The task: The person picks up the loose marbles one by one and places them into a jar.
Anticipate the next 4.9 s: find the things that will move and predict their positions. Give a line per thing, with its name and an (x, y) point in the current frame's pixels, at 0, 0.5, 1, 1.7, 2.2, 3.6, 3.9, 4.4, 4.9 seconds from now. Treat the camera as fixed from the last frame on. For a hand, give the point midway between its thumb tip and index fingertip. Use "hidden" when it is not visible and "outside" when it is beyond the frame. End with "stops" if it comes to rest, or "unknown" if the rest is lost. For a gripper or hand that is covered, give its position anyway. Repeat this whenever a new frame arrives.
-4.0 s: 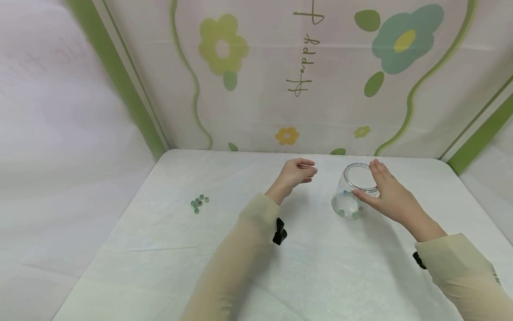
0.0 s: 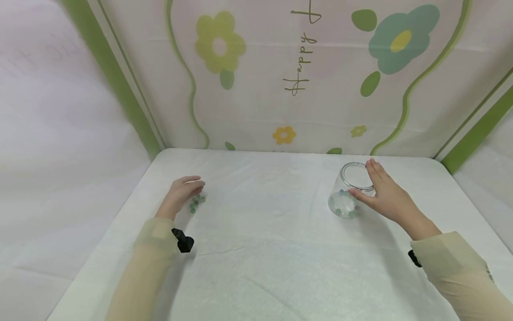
green glass marble: (203, 184) (234, 168) (283, 163) (338, 169) (348, 170) hidden hidden hidden hidden
left hand: (199, 181) (230, 165) (282, 159) (339, 164) (350, 167) (287, 171) (257, 172) (214, 182) (192, 197)

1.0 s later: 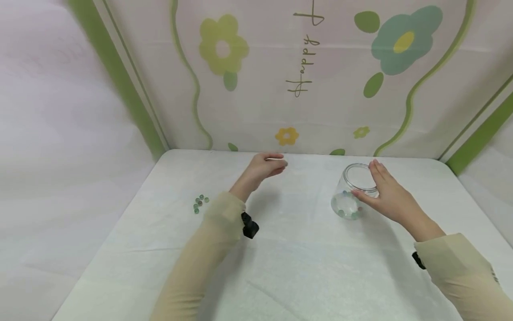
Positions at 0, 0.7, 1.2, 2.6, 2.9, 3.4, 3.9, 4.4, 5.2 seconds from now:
green glass marble: (286, 164) (341, 169) (351, 171) hidden hidden hidden hidden hidden hidden
left hand: (285, 160) (342, 165) (352, 168) (290, 172) (260, 173) (218, 183) (195, 197) (190, 206) (192, 209)

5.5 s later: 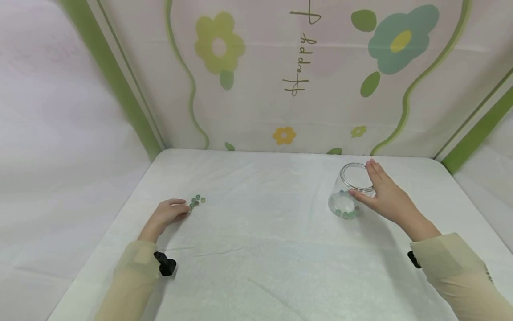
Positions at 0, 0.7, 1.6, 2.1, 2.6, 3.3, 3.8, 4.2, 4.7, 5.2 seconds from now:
green glass marble: (190, 210) (204, 188) (258, 166) (295, 161) (332, 167) (347, 172) hidden hidden hidden hidden
left hand: (185, 207) (200, 187) (256, 164) (295, 160) (334, 165) (350, 171) (349, 171) (333, 171) (297, 170) (265, 168)

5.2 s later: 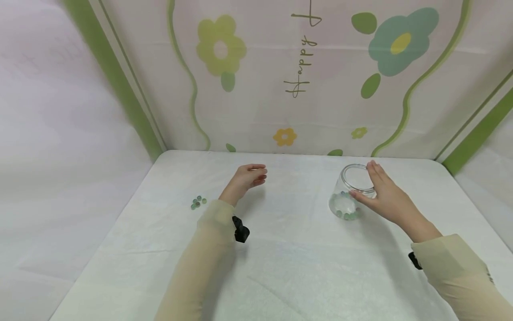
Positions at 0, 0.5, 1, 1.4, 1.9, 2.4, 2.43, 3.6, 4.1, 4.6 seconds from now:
green glass marble: (193, 207) (193, 207) (193, 207) (193, 207) (193, 207) (193, 206) (193, 206) (192, 204) (201, 186) (232, 167)
left hand: (266, 169) (231, 171) (206, 180) (189, 192) (187, 202) (190, 206) (191, 206) (189, 203) (196, 186) (228, 166)

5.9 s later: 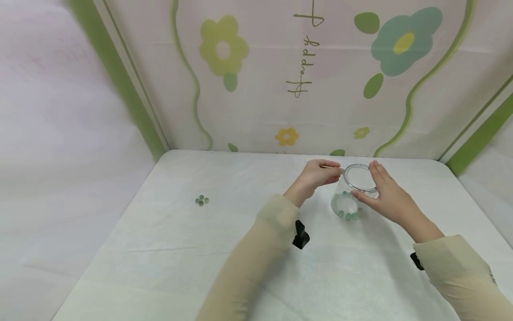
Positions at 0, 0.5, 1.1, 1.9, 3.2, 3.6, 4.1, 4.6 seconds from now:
green glass marble: (341, 171) (352, 174) hidden hidden hidden hidden hidden hidden
left hand: (344, 169) (354, 171) (352, 171) (306, 169) (208, 176) (191, 189) (191, 199) (194, 200)

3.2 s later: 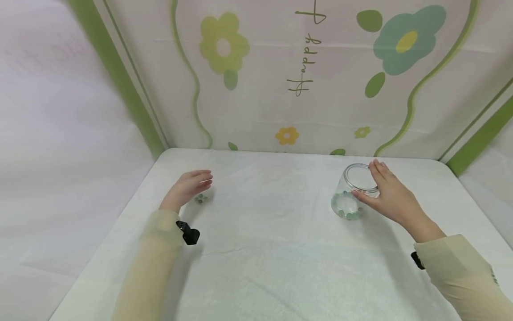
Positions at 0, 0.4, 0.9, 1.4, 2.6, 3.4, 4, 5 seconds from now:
blue-green glass marble: (196, 199) (196, 199) (196, 199) (197, 199) (210, 182) (264, 159) (325, 166) hidden
left hand: (207, 175) (190, 188) (191, 198) (194, 199) (206, 180) (263, 156) (326, 163) (353, 172)

